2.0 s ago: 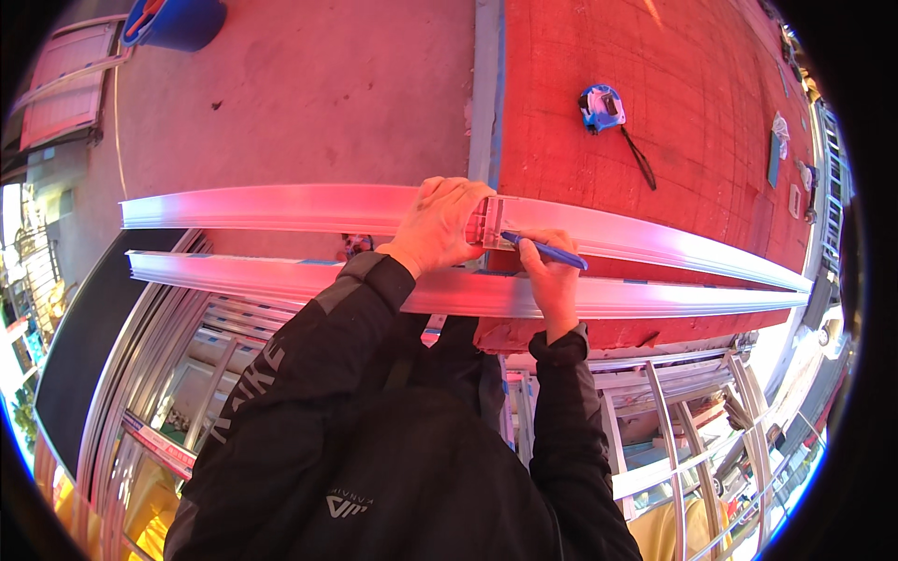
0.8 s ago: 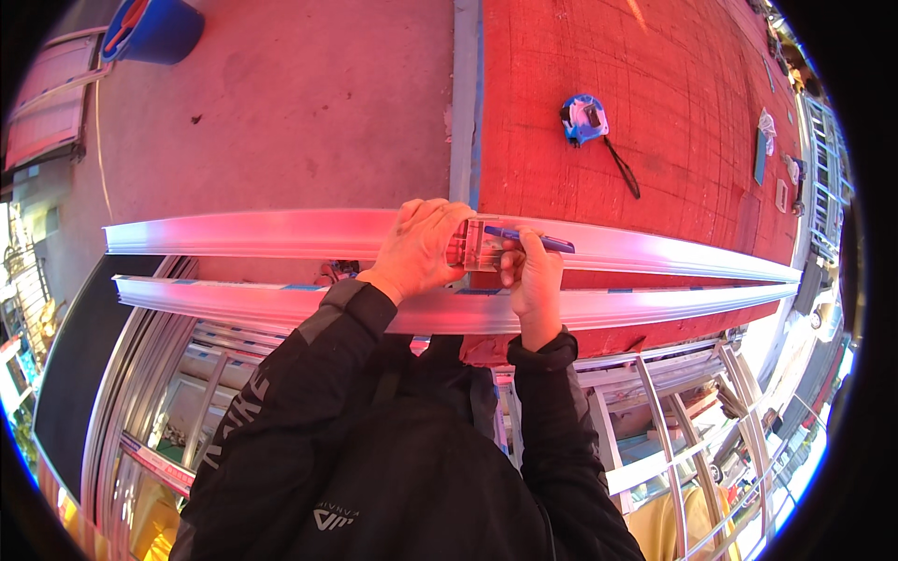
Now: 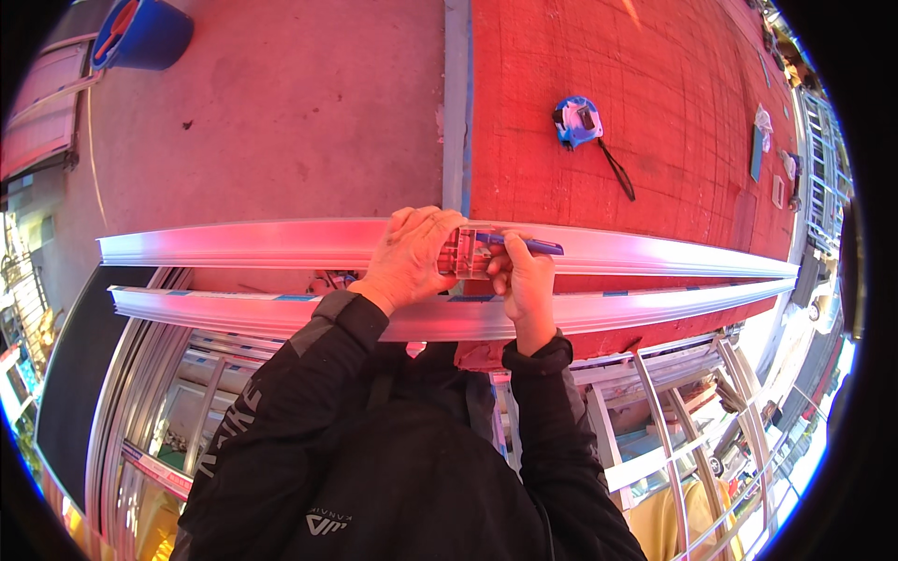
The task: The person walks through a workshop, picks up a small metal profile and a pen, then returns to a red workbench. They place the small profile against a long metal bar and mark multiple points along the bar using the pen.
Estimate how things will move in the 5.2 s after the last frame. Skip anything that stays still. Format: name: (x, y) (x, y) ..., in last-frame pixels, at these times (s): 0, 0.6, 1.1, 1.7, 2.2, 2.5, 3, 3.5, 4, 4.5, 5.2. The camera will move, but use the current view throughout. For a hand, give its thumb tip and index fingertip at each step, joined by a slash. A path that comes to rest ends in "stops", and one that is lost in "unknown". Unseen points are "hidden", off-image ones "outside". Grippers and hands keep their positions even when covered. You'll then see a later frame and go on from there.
small aluminium profile piece: (466, 252) (466, 250) (465, 248) (395, 245) (467, 371) (470, 370) (453, 312) stops
blue marker pen: (521, 243) (520, 243) (568, 274) (612, 374) (509, 393) (506, 364) (478, 327) (486, 326) (568, 351) (526, 347) (512, 347)
right hand: (512, 233)/(502, 233) (513, 233)/(505, 233) (571, 264)/(560, 260) (648, 360)/(593, 387) (508, 365)/(489, 384) (483, 376)/(479, 368) (471, 334)/(478, 289) (485, 330)/(499, 289) (573, 337)/(546, 327) (502, 331)/(499, 323) (491, 336)/(489, 328)

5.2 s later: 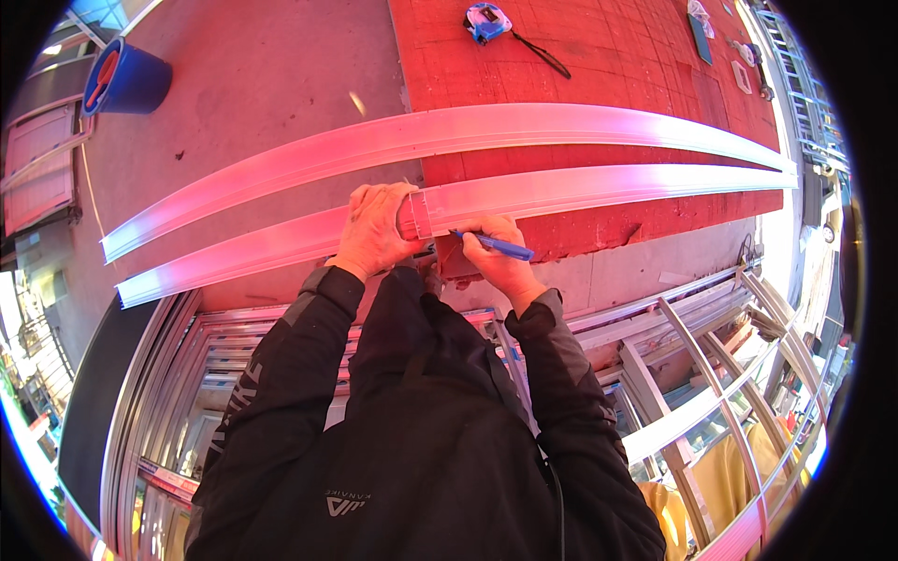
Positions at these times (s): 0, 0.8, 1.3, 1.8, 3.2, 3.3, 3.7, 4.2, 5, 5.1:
blue marker pen: (494, 244) (493, 206) (493, 205) (519, 226) (482, 205) (482, 205) (484, 208) (483, 206) (485, 222) (484, 221)
right hand: (469, 237)/(464, 229) (466, 196)/(462, 191) (463, 196)/(460, 191) (492, 216)/(491, 208) (462, 204)/(461, 198) (462, 204)/(461, 199) (462, 207)/(461, 202) (464, 204)/(463, 199) (478, 215)/(472, 216) (475, 215)/(469, 218)

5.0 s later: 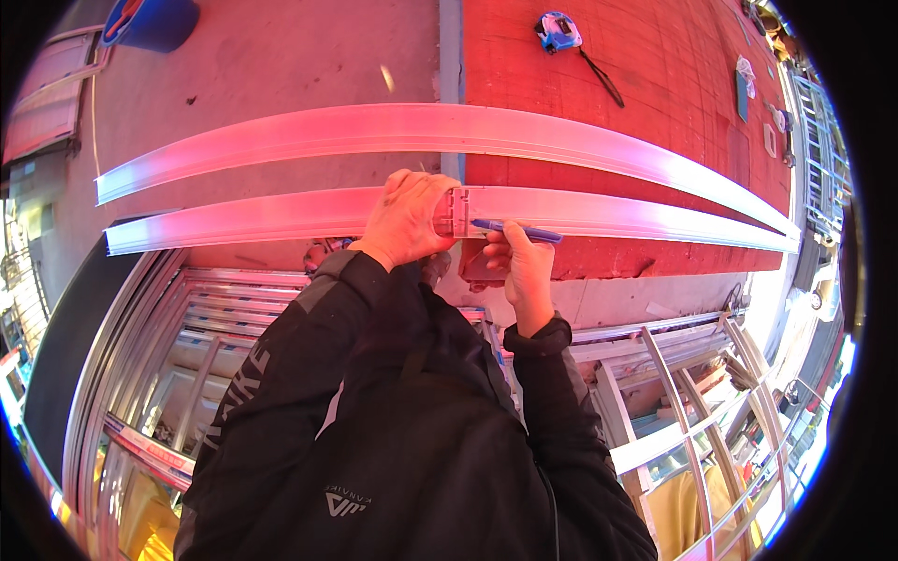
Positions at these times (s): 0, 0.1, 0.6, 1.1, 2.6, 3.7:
small aluminium profile piece: (457, 212) (457, 211) (457, 212) (457, 212) (455, 212) (381, 192)
left hand: (452, 235)/(456, 185) (452, 234)/(457, 184) (454, 236)/(456, 185) (452, 236)/(456, 185) (455, 234)/(456, 186) (394, 213)/(370, 166)
right hand: (511, 222)/(503, 222) (508, 221)/(500, 223) (504, 220)/(498, 225) (504, 219)/(497, 226) (502, 222)/(497, 222) (493, 227)/(494, 222)

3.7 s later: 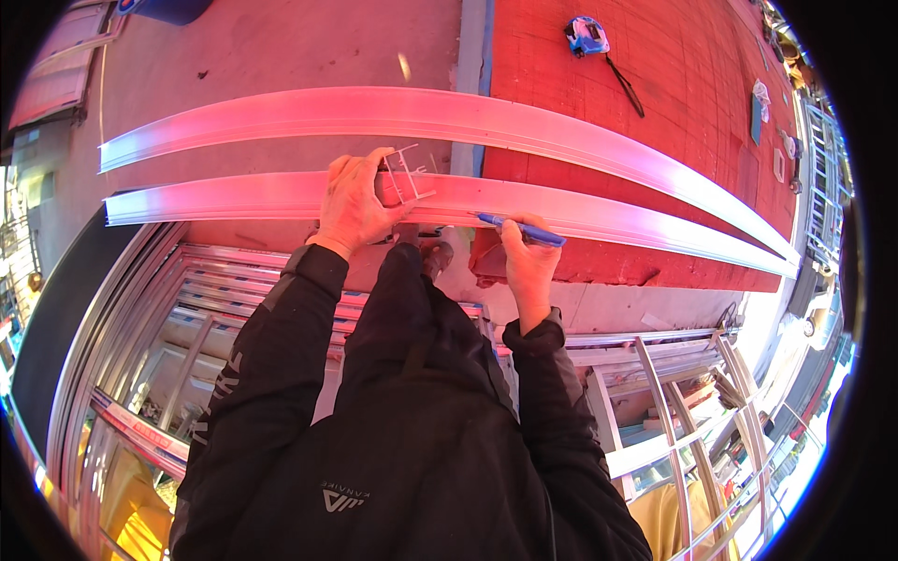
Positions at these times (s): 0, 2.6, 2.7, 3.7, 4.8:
small aluminium profile piece: (401, 177) (553, 45) stops
blue marker pen: (522, 229) (614, 190) (608, 184) (112, 143) (202, 128)
long aluminium bar: (498, 122) (455, 123) (450, 122) (152, 153) (531, 150)
long aluminium bar: (491, 202) (448, 206) (449, 205) (185, 170) (522, 194)
left hand: (408, 200)/(389, 150) (423, 160)/(413, 81) (398, 175)/(384, 95) (230, 160)/(232, 136) (180, 119)/(207, 107)
right hand: (507, 223)/(508, 217) (610, 183)/(602, 168) (600, 172)/(593, 157) (108, 153)/(112, 148) (207, 147)/(213, 119)

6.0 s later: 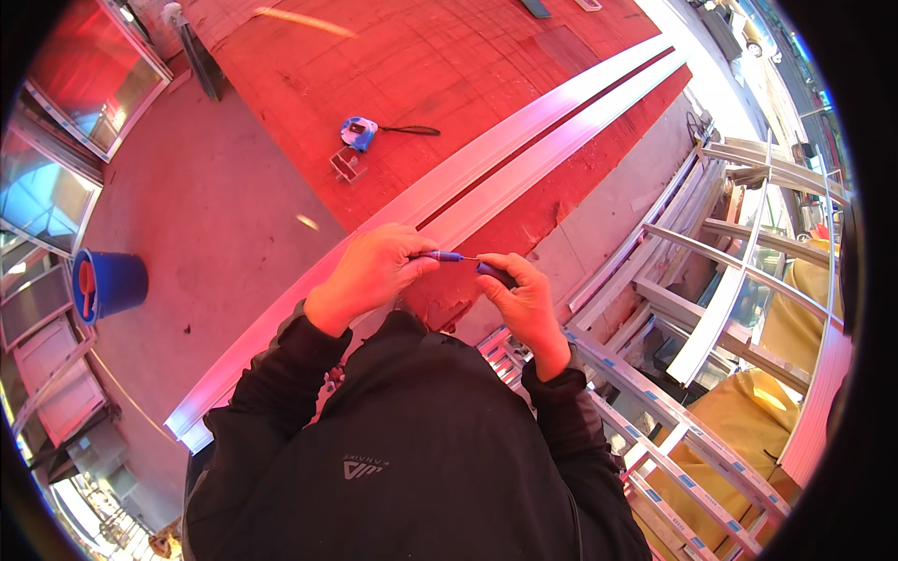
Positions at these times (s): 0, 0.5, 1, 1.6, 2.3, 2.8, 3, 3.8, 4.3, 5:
small aluminium profile piece: (345, 165) (345, 165) hidden hidden (503, 74) (605, 45) (603, 34) outside stops
blue marker pen: (438, 257) (463, 279) (473, 282) (543, 281) (647, 223) (676, 161) (671, 134) (692, 109) (682, 93) (669, 82)
long aluminium bar: (431, 188) (431, 188) (431, 188) (431, 188) (431, 188) (431, 188) (431, 188) (431, 188) (634, 49) (652, 50)
long aluminium bar: (455, 222) (455, 222) (455, 222) (455, 222) (455, 222) (455, 222) (455, 222) (455, 222) (659, 55) (674, 60)
blue tape measure with strap: (358, 133) (358, 133) (358, 133) (360, 129) (489, 73) (596, 48) (595, 37) (588, 20) stops
left hand: (434, 266)/(436, 252) (445, 287)/(452, 277) (383, 194)/(364, 143) (367, 133)/(342, 102) (496, 88)/(483, 54) (594, 56)/(592, 30) (592, 45)/(589, 21) (565, 9)/outside (636, 85)/(618, 57) (635, 96)/(621, 64)
right hand: (481, 280)/(480, 261) (468, 291)/(469, 283) (491, 294)/(477, 306) (551, 297)/(537, 304) (648, 241)/(637, 245) (674, 173)/(670, 171) (672, 149)/(669, 148) (695, 118)/(689, 122) (682, 102)/(679, 106) (670, 90)/(667, 96)

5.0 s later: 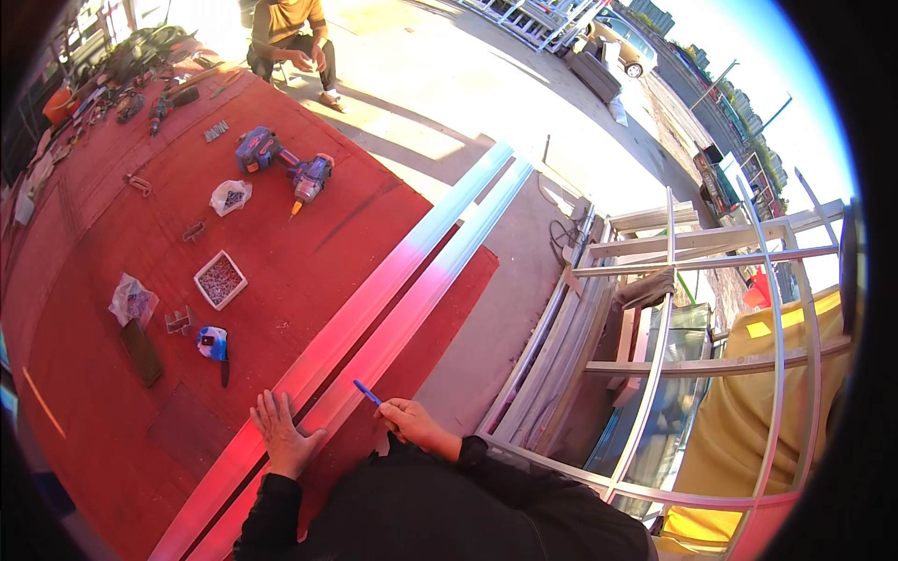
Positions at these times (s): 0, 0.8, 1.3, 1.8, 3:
blue marker pen: (373, 398) (392, 369) (339, 320) (236, 280) (227, 276)
long aluminium bar: (323, 356) (331, 335) (291, 399) (223, 451) (223, 451)
long aluminium bar: (354, 384) (378, 341) (297, 416) (229, 470) (229, 470)
left hand: (321, 433)/(282, 394) (310, 434)/(284, 403) (311, 458)/(277, 438) (328, 532)/(300, 538) (174, 370)/(138, 375)
right hand: (382, 405)/(377, 417) (400, 377)/(394, 390) (351, 336)/(347, 343) (255, 287)/(260, 276) (299, 376)/(322, 382)

